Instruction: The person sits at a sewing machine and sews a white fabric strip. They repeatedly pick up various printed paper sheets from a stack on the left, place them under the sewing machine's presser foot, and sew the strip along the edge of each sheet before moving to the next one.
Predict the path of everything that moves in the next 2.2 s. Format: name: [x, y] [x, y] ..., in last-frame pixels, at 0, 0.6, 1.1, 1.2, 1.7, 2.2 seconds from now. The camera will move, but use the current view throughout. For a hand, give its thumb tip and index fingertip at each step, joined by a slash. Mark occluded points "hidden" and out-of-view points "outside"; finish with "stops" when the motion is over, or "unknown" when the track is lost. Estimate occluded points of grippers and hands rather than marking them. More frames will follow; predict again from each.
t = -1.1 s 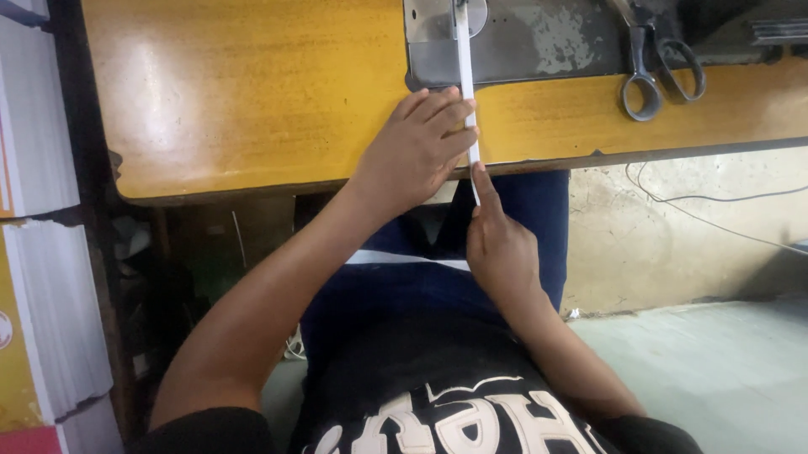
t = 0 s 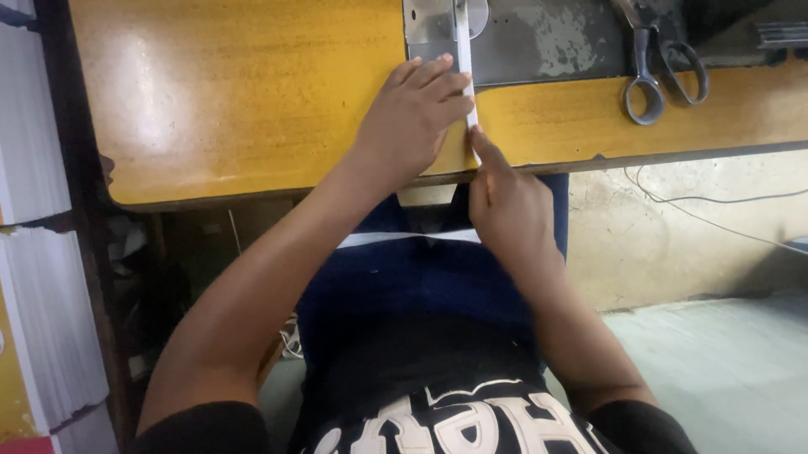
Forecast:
white fabric strip: [471, 116] [469, 73] [466, 51] [467, 51] [475, 61] [470, 47]
large dark-handled scissors: [654, 57] [654, 57] [654, 57] [654, 57] [652, 58] [674, 82]
left hand: [442, 118]/[470, 109] [438, 75]/[460, 59] [437, 44]/[454, 35] [433, 15]/[446, 9] outside outside
right hand: [487, 173]/[475, 132] [482, 121]/[474, 83] [477, 97]/[469, 66] [479, 96]/[474, 66] [640, 96]/[653, 78] [653, 100]/[663, 115]

